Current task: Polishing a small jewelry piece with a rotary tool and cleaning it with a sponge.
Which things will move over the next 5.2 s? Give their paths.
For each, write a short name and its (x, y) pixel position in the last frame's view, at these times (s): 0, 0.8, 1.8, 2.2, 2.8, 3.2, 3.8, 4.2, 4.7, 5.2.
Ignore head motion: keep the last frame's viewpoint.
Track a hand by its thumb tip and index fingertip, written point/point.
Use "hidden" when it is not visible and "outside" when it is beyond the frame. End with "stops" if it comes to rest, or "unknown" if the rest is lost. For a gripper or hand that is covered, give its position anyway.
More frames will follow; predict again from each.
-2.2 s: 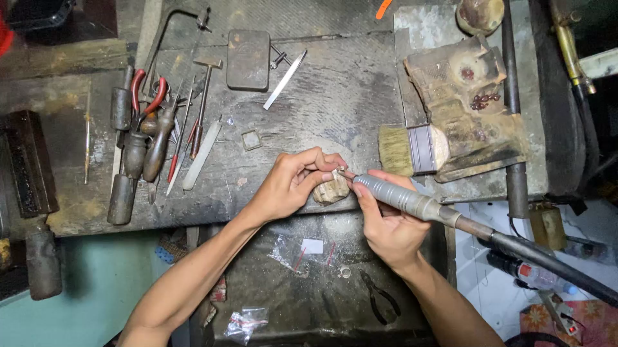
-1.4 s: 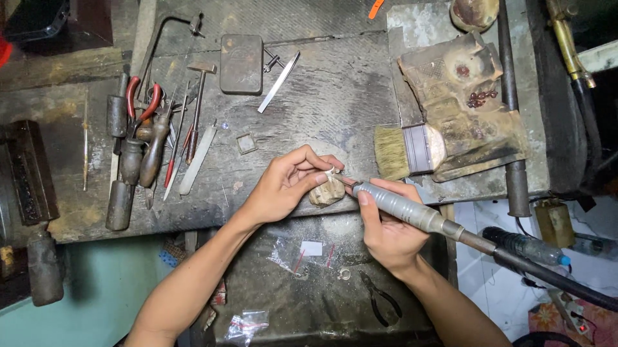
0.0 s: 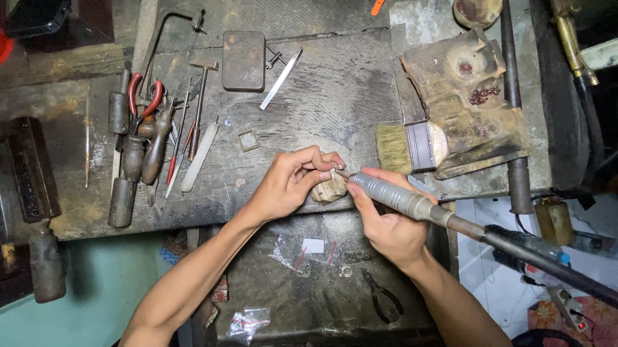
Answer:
small silver ring: (337, 169) (336, 170) (333, 165) (338, 170) (340, 170) (338, 171) (325, 156) (325, 154) (326, 155) (327, 159)
gray rotary tool handpiece with flexible shaft: (394, 196) (413, 206) (418, 190) (406, 197) (403, 194) (418, 203) (422, 198) (421, 195) (422, 193) (420, 190)
left hand: (331, 175)/(328, 174) (328, 174)/(331, 169) (329, 173)/(332, 157) (330, 174)/(335, 170) (330, 174)/(334, 172) (331, 171)/(340, 165) (321, 165)/(327, 142) (320, 161)/(327, 142) (321, 162)/(329, 146) (324, 169)/(329, 147)
right hand: (350, 185)/(363, 176) (370, 193)/(382, 178) (393, 184)/(409, 167) (374, 189)/(399, 184) (364, 184)/(390, 178) (385, 190)/(407, 187) (392, 187)/(411, 182) (395, 185)/(415, 179) (399, 183)/(417, 179) (391, 181)/(412, 170)

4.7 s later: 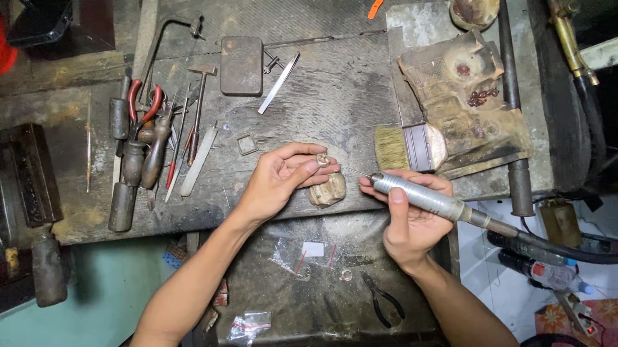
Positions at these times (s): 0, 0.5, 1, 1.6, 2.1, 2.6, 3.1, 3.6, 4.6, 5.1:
small silver ring: (323, 159) (323, 162) (334, 173) (334, 173) (334, 175) (334, 173) (331, 174) (330, 173) (319, 160) (319, 158)
gray rotary tool handpiece with flexible shaft: (418, 196) (416, 193) (402, 201) (390, 207) (391, 204) (392, 199) (415, 211) (419, 190) (427, 190) (426, 188)
left hand: (318, 165)/(326, 150) (321, 172)/(325, 151) (326, 178)/(331, 174) (328, 178)/(327, 178) (329, 177)/(327, 179) (328, 178)/(329, 178) (326, 176)/(331, 171) (325, 176)/(333, 167) (316, 163)/(322, 146) (314, 159)/(325, 148)
right hand: (395, 186)/(414, 182) (387, 184)/(408, 173) (373, 193)/(391, 186) (345, 193)/(364, 184) (345, 191)/(360, 186) (347, 188)/(361, 180) (378, 196)/(389, 185) (394, 188)/(402, 172) (408, 187)/(415, 172) (415, 186)/(415, 173)

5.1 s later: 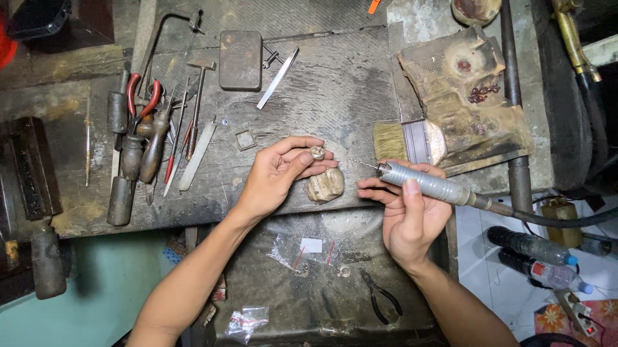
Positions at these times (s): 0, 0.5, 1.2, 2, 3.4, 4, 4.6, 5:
small silver ring: (318, 153) (319, 157) (331, 170) stops
gray rotary tool handpiece with flexible shaft: (425, 184) (414, 187) (400, 200) (395, 202) stops
left hand: (312, 155)/(324, 143) (314, 163)/(322, 142) (322, 173)/(328, 169) (326, 172)/(327, 172) stops
right hand: (413, 182)/(414, 170) (393, 183)/(408, 171) (373, 191)/(396, 186) (367, 191)/(393, 192) (356, 183)/(371, 177) (364, 185)/(377, 180) (361, 185)/(374, 179) (358, 185)/(371, 178)

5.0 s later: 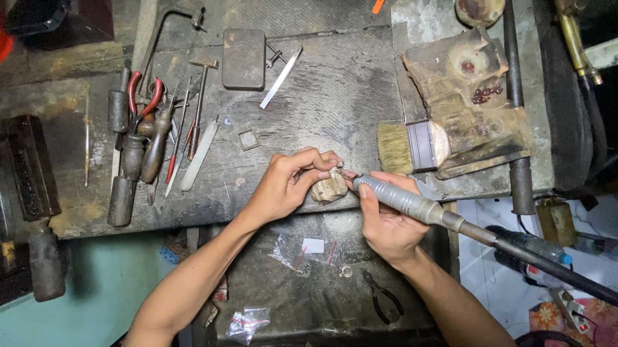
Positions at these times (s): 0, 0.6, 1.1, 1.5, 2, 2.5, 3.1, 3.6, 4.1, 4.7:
gray rotary tool handpiece with flexible shaft: (400, 199) (400, 199) (399, 197) (399, 196) (427, 205) (420, 193) (400, 198) (397, 196) (398, 197) (416, 192)
left hand: (330, 172)/(329, 175) (330, 173)/(329, 175) (330, 173)/(330, 174) (330, 173)/(329, 175) (327, 171)/(330, 171) (329, 175)/(333, 166) (329, 175)/(330, 173) (330, 174)/(331, 174) (330, 174)/(331, 173) (329, 174)/(329, 149)
right hand: (362, 185)/(375, 178) (360, 185)/(373, 177) (359, 183)/(371, 173) (357, 183)/(370, 172) (389, 193)/(403, 178) (389, 184)/(411, 173) (369, 188)/(386, 180) (350, 183)/(371, 177) (353, 182)/(369, 177) (383, 186)/(396, 170)

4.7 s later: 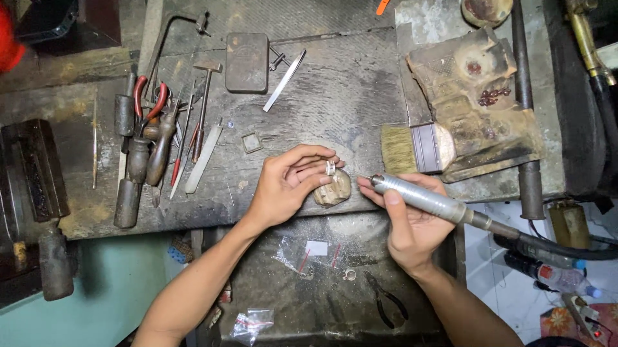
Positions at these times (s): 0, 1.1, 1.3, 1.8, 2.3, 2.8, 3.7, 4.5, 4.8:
gray rotary tool handpiece with flexible shaft: (420, 198) (427, 191) (425, 189) (419, 195) (421, 193) (421, 192) (406, 198) (398, 205) (396, 206)
left hand: (332, 178)/(333, 153) (332, 179)/(332, 156) (330, 174)/(332, 153) (329, 177)/(332, 169) (329, 177)/(327, 158) (330, 177)/(328, 158) (330, 178)/(333, 174) (332, 178)/(331, 178) (332, 179)/(331, 179)
right hand: (386, 191)/(400, 174) (409, 187)/(420, 170) (403, 186)/(425, 170) (399, 192)/(413, 181) (403, 189)/(417, 179) (403, 188)/(418, 178) (390, 193)/(408, 185) (358, 192)/(374, 187) (351, 193)/(369, 188)

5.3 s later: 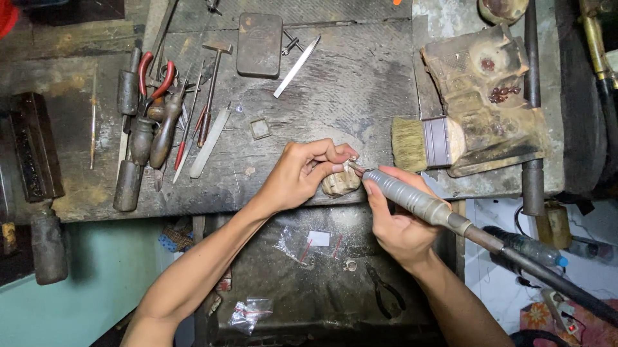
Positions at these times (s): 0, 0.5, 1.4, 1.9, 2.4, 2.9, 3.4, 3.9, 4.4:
gray rotary tool handpiece with flexible shaft: (408, 197) (432, 206) (414, 199) (411, 199) (406, 198) (408, 192) (407, 196) (414, 205) (415, 204)
left hand: (343, 168)/(343, 168) (341, 166)/(343, 163) (343, 169)/(344, 166) (344, 166)/(343, 166) (343, 166)/(342, 168) (345, 168)/(343, 170) (344, 167)/(344, 166) (344, 166)/(351, 152) (341, 164)/(342, 138)
right hand: (365, 181)/(380, 175) (390, 190)/(406, 180) (382, 187)/(400, 180) (378, 184)/(396, 180) (367, 183)/(383, 177) (364, 179)/(380, 173) (366, 181)/(381, 171) (376, 187)/(390, 178) (376, 186)/(390, 175)

